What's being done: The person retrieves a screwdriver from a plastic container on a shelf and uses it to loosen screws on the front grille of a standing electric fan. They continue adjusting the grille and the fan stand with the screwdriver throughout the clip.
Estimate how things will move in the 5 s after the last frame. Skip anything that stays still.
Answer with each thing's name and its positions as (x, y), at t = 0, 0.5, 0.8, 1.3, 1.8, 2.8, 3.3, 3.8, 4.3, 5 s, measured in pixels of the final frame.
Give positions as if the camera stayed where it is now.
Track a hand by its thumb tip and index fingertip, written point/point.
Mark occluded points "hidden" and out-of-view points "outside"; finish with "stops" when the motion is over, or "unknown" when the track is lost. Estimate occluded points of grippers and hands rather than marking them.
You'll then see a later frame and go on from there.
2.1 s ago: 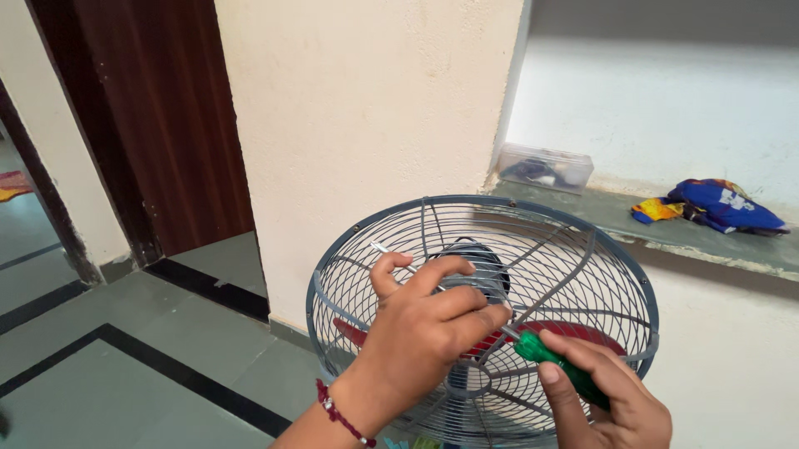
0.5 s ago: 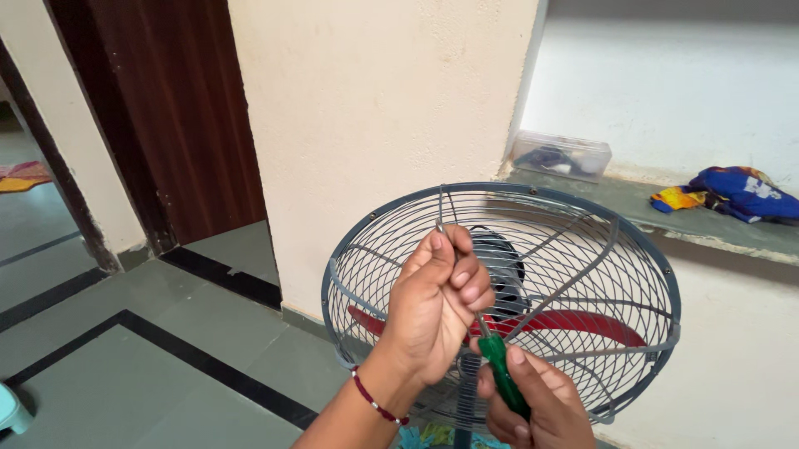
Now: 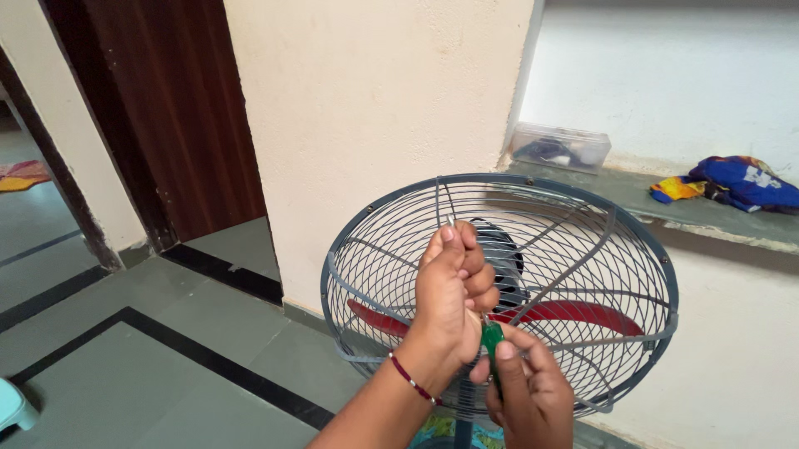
green-handled screwdriver: (489, 329) (509, 296) (519, 283) (513, 311) (516, 309) (596, 315) (594, 283) (589, 278) (552, 270) (548, 271)
left hand: (449, 224)/(467, 243) (487, 195)/(498, 219) (492, 194)/(502, 220) (505, 216)/(512, 244) (481, 227)/(509, 226) (459, 163)/(455, 144) (509, 160)/(520, 171) (514, 161)/(526, 178) (514, 171)/(527, 180) (516, 179)/(530, 178)
right hand: (507, 348)/(496, 335) (530, 311)/(523, 327) (543, 288)/(536, 303) (533, 313)/(515, 321) (521, 334)/(532, 318) (601, 341)/(622, 321) (599, 302)/(620, 287) (592, 298)/(609, 283) (534, 327)/(537, 278) (539, 302)/(562, 256)

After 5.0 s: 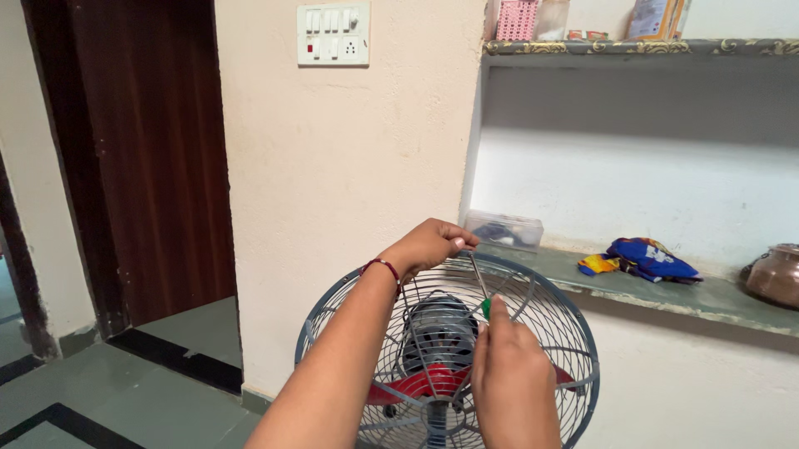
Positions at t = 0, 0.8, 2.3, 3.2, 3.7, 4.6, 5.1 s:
green-handled screwdriver: (487, 303) (485, 301) (483, 292) (489, 286) stops
left hand: (465, 243)/(477, 243) (466, 251)/(479, 249) (467, 218)/(476, 244) (472, 268)/(480, 262) (476, 270)/(484, 263) (475, 270)/(485, 264) (463, 247)/(476, 225)
right hand: (482, 327)/(496, 291) (491, 350)/(478, 291) (484, 313)/(488, 306) (474, 296)/(496, 274) (471, 304)/(502, 283) (466, 309)/(498, 286) (490, 319)/(524, 306)

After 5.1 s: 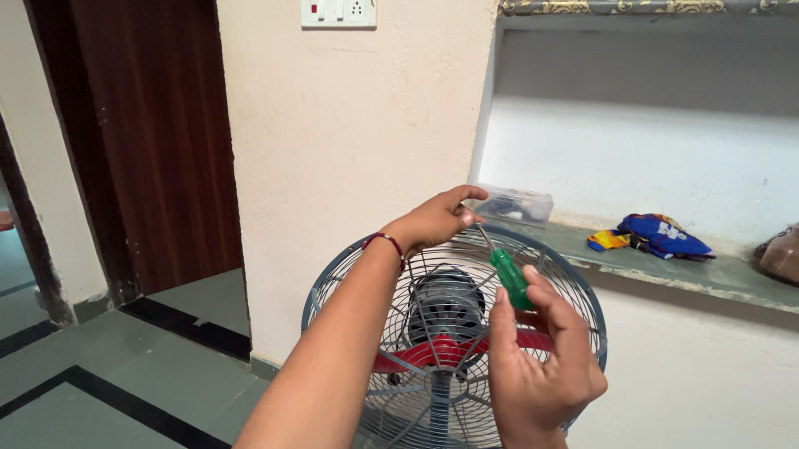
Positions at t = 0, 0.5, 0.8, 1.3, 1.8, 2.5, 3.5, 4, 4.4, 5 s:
left hand: (472, 222)/(486, 199) (481, 205)/(489, 214) (480, 203)/(487, 212) (480, 205)/(488, 215) stops
right hand: (502, 293)/(538, 281) (495, 304)/(509, 277) (520, 297)/(543, 269) (501, 286)/(532, 259) (529, 282)/(552, 257) (526, 282)/(546, 252) (515, 290)/(539, 268) (524, 295)/(546, 275) (522, 290)/(545, 274) (518, 288)/(535, 268)

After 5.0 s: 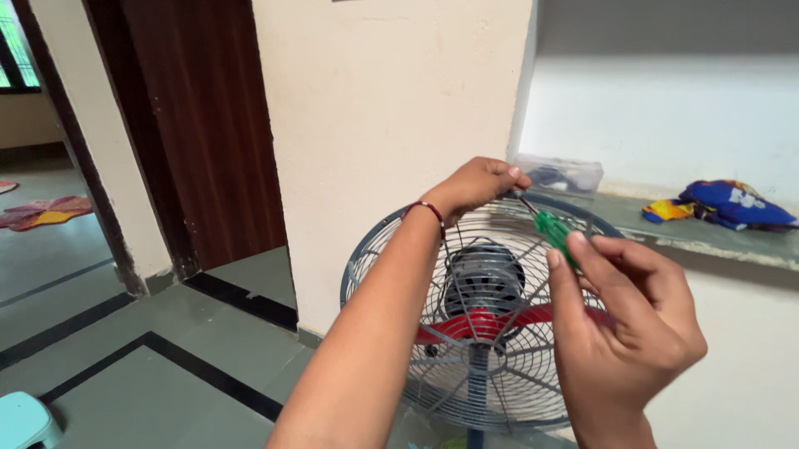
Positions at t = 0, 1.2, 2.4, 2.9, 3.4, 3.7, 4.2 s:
green-handled screwdriver: (543, 222) (513, 220) (530, 252) hidden hidden hidden outside
left hand: (519, 173)/(526, 187) (500, 175)/(511, 190) (506, 172)/(515, 186) (520, 191)/(528, 189) unknown
right hand: (558, 256)/(578, 234) (549, 267)/(570, 240) (530, 264)/(553, 250) (462, 292)/(495, 283) (496, 327)/(517, 327) (462, 274)/(475, 274) (245, 213)/(258, 193)

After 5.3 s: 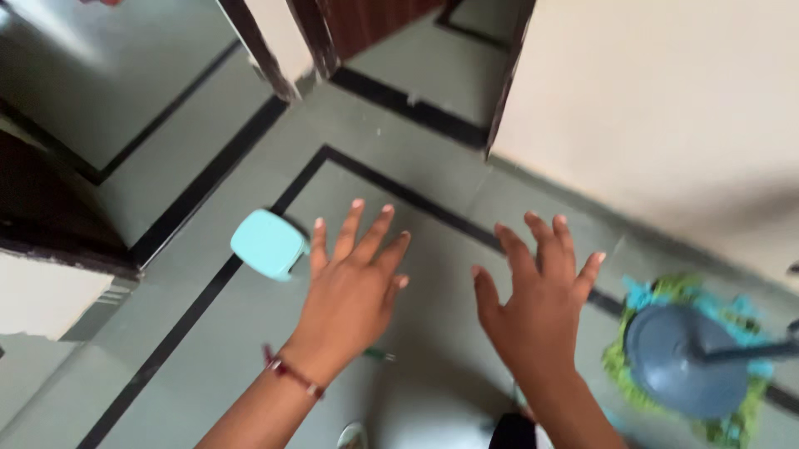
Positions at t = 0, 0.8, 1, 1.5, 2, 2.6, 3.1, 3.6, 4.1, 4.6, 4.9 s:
green-handled screwdriver: (378, 354) (378, 354) (397, 343) (383, 345) (488, 359) outside outside outside outside outside outside
left hand: (401, 279)/(405, 238) (390, 337)/(393, 335) (388, 342)/(392, 330) (380, 354)/(379, 348) (485, 376)/(488, 373) outside outside outside outside outside outside
right hand: (480, 272)/(502, 231) (439, 331)/(447, 319) (441, 334)/(449, 322) (443, 341)/(450, 329) (464, 388)/(485, 363) outside outside outside outside outside outside

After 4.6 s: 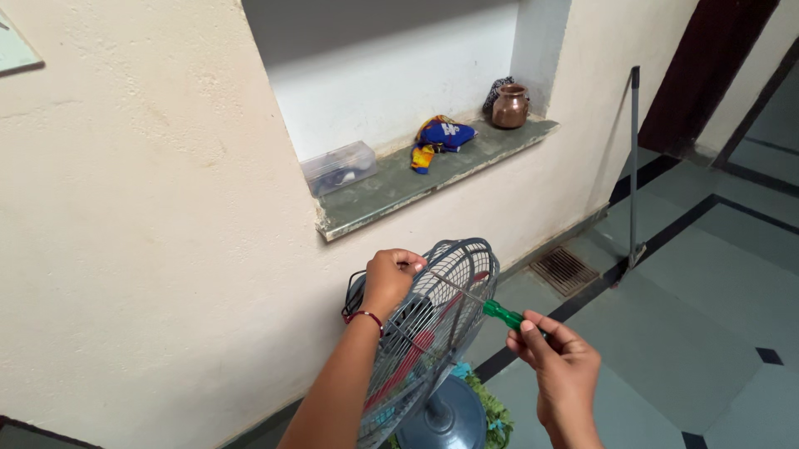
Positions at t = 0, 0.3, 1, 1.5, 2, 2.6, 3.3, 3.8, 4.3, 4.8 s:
right hand: (528, 325)/(526, 316) (526, 326)/(524, 318) (525, 326)/(523, 318) (515, 338)/(518, 321) (512, 336)/(511, 317) (529, 321)/(525, 313) (522, 330)/(522, 315) (531, 326)/(526, 316) (534, 317)/(519, 320) (511, 346)/(513, 321)

